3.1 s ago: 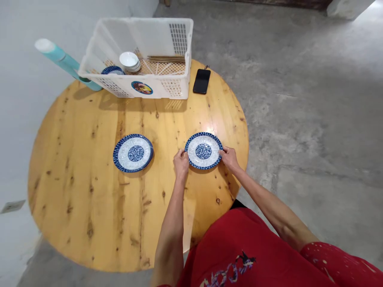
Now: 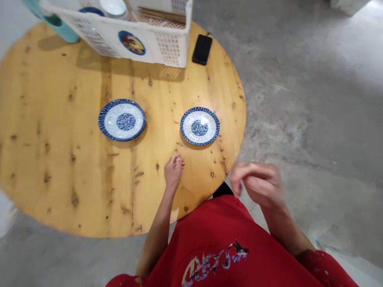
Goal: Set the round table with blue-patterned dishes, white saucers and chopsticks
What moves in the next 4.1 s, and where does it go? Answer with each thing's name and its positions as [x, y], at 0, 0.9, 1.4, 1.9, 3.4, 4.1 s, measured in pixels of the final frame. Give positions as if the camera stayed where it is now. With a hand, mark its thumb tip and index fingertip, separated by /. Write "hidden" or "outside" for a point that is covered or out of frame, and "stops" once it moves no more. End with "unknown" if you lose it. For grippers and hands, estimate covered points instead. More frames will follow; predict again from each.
blue-patterned plate: [122, 120] [122, 120] [122, 120] [122, 120] hidden [121, 167]
left hand: [181, 159]/[182, 157] [187, 207]/[186, 202] [157, 191]/[159, 187] [99, 145]/[105, 150] unknown

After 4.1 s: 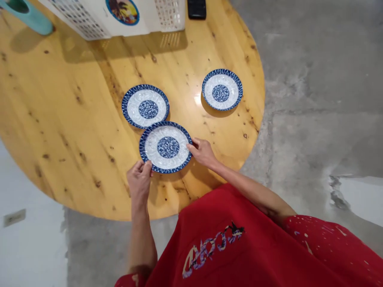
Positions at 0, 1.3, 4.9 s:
blue-patterned plate: [167, 147] [178, 165] [175, 167]
left hand: [151, 162]/[149, 172] [164, 175]/[163, 183] outside
right hand: [188, 144]/[194, 149] [196, 165]/[200, 168] unknown

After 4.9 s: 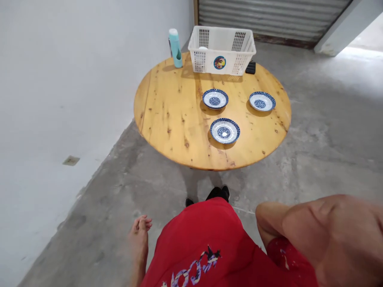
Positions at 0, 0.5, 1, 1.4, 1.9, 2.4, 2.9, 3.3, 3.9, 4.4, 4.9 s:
blue-patterned plate: [215, 99] [215, 99] [215, 99] [214, 101] [214, 99] [208, 93] [169, 116] [168, 117] [165, 115] stops
left hand: [144, 219]/[147, 217] [147, 179]/[149, 179] [171, 123]/[173, 128] [196, 101]/[195, 105] [203, 99]/[200, 100] [196, 90]/[193, 93] [161, 109]/[158, 111] [160, 110]/[156, 112] [159, 108]/[157, 110] stops

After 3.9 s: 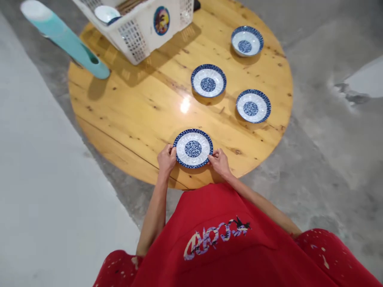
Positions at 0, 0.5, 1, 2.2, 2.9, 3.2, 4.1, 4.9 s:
blue-patterned plate: [208, 81] [208, 81] [208, 81] [208, 81] [208, 81] [208, 81] [208, 81] [203, 97]
right hand: [208, 156]/[213, 155] [201, 155]/[207, 154] [206, 154]/[208, 153] [214, 153]/[215, 151] [214, 150]/[214, 151] [214, 148]/[213, 150] [221, 105]/[220, 106] [215, 106]/[215, 105]

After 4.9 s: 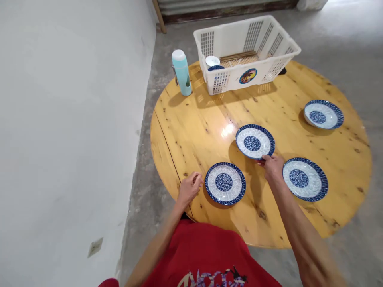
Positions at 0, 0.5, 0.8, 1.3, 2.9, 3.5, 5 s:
blue-patterned plate: [254, 143] [171, 165] [149, 162] [162, 145] [181, 114] [174, 107] [170, 127]
left hand: [201, 176]/[203, 180] [158, 167]/[155, 174] [142, 162]/[140, 169] [152, 146]/[147, 152] unknown
right hand: [262, 155]/[262, 155] [187, 179]/[190, 182] [165, 176]/[167, 181] [175, 160]/[175, 164] [185, 132]/[184, 133] [182, 130]/[181, 135] [170, 238]/[174, 231]

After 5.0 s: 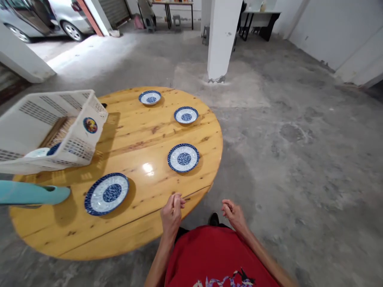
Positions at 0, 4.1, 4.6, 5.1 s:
left hand: [178, 197]/[183, 198] [133, 68]/[135, 69] [108, 73]/[112, 74] [103, 78]/[105, 80]

